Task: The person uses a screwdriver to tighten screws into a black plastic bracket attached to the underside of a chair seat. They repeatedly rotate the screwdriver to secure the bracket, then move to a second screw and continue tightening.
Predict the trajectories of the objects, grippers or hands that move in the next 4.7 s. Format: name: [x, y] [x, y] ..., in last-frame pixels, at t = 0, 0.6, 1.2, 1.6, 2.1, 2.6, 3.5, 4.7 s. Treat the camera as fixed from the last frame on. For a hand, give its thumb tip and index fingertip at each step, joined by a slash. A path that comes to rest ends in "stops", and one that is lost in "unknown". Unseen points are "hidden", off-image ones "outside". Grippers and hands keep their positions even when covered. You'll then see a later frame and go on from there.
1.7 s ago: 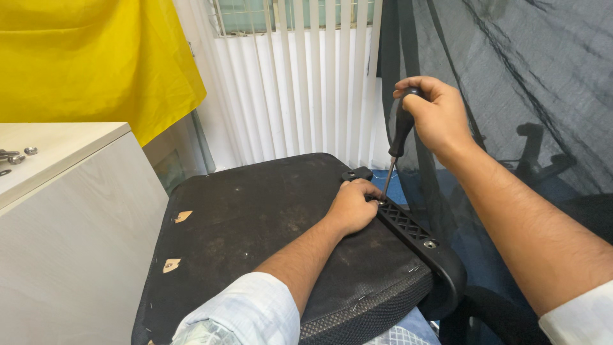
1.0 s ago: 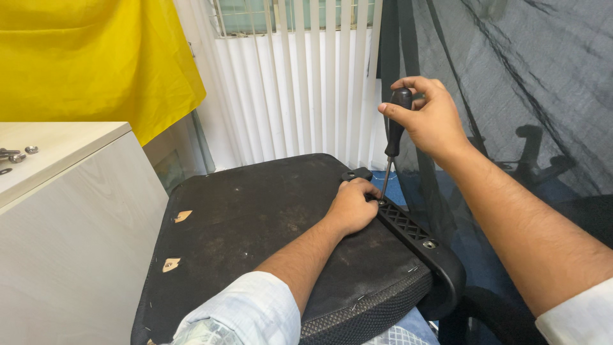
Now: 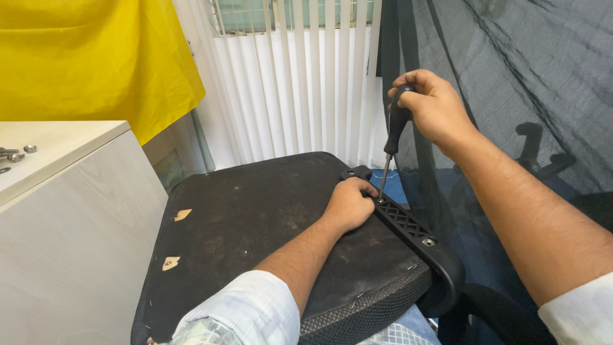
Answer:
right hand: [399, 96]/[394, 81] [397, 103]/[384, 91] [391, 106]/[390, 88] [395, 100]/[389, 85] [394, 100]/[391, 83] [398, 97]/[388, 84] [383, 108]/[389, 93] [377, 104]/[381, 91]

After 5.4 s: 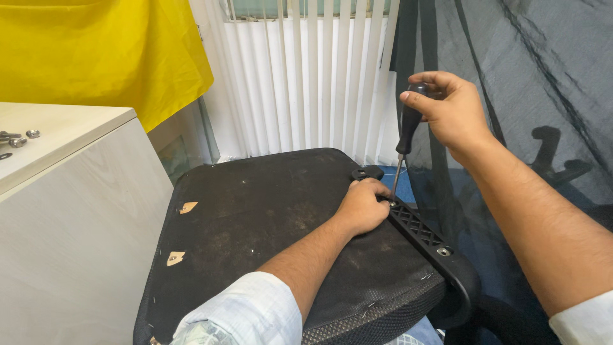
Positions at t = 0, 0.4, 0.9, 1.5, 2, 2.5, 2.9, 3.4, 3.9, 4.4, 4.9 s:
right hand: [405, 98]/[409, 82] [404, 98]/[411, 85] [410, 94]/[407, 85] [403, 101]/[408, 85] [412, 97]/[410, 83] [412, 93]/[413, 80] [420, 93]/[415, 77] [402, 102]/[406, 85] [404, 101]/[411, 87] [405, 100]/[414, 85] [415, 97]/[408, 85]

